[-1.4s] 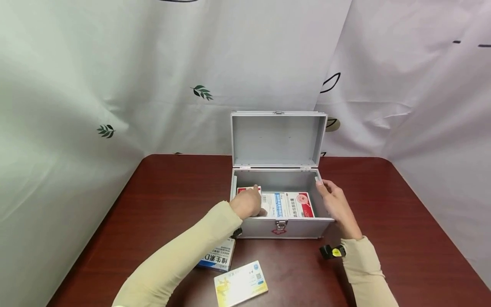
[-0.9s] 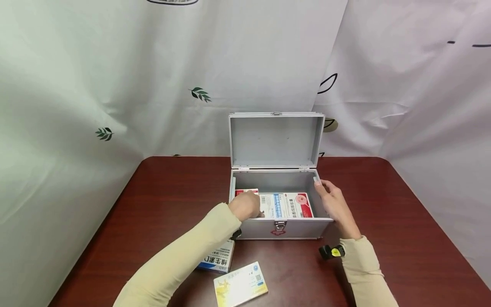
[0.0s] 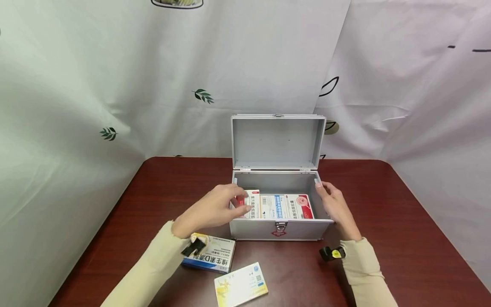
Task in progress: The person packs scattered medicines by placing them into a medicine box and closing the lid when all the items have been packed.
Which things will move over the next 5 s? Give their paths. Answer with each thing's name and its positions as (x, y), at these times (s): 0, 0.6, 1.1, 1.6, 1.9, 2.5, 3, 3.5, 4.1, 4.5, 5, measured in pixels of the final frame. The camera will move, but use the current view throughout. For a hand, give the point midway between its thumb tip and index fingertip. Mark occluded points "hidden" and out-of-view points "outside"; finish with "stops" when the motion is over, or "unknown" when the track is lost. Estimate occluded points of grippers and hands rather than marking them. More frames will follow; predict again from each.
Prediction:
blue and white vitamin D carton: (209, 253) (211, 254) (211, 253) (212, 249) (219, 244) (245, 199) (258, 190) (270, 197) (274, 201) (273, 205) (274, 205)
left hand: (246, 208) (211, 255) (207, 256) (208, 255) (216, 251) (250, 191) (270, 178) (274, 182) (279, 198) (280, 202) (279, 206)

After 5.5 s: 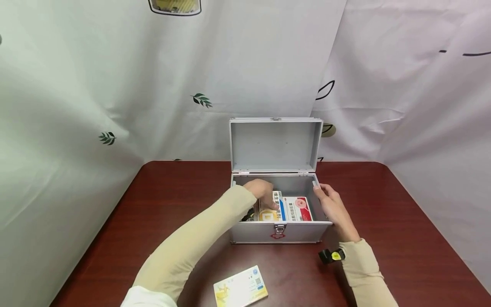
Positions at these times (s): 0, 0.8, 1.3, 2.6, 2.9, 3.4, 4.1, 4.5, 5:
yellow and white medicine carton: (240, 287) (240, 287) (240, 287) (238, 291) (238, 291) (244, 285) (275, 224) (297, 199) (300, 207)
left hand: (271, 201) (233, 180) (232, 189) stops
right hand: (315, 185) (315, 186) (316, 187) (224, 304) (222, 304) (233, 296) (265, 218) (286, 201) (286, 205)

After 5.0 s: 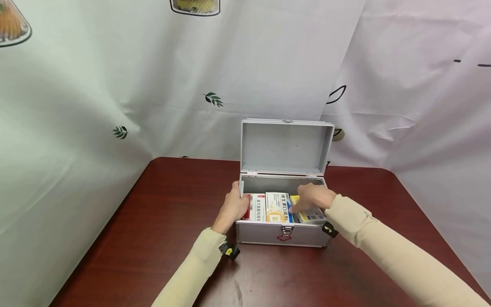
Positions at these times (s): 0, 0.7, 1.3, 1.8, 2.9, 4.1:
left hand: (240, 188) (240, 189) (240, 189) (241, 188) (240, 182) (240, 131)
right hand: (294, 207) (302, 216) (296, 199) (319, 188) (326, 190) (334, 138)

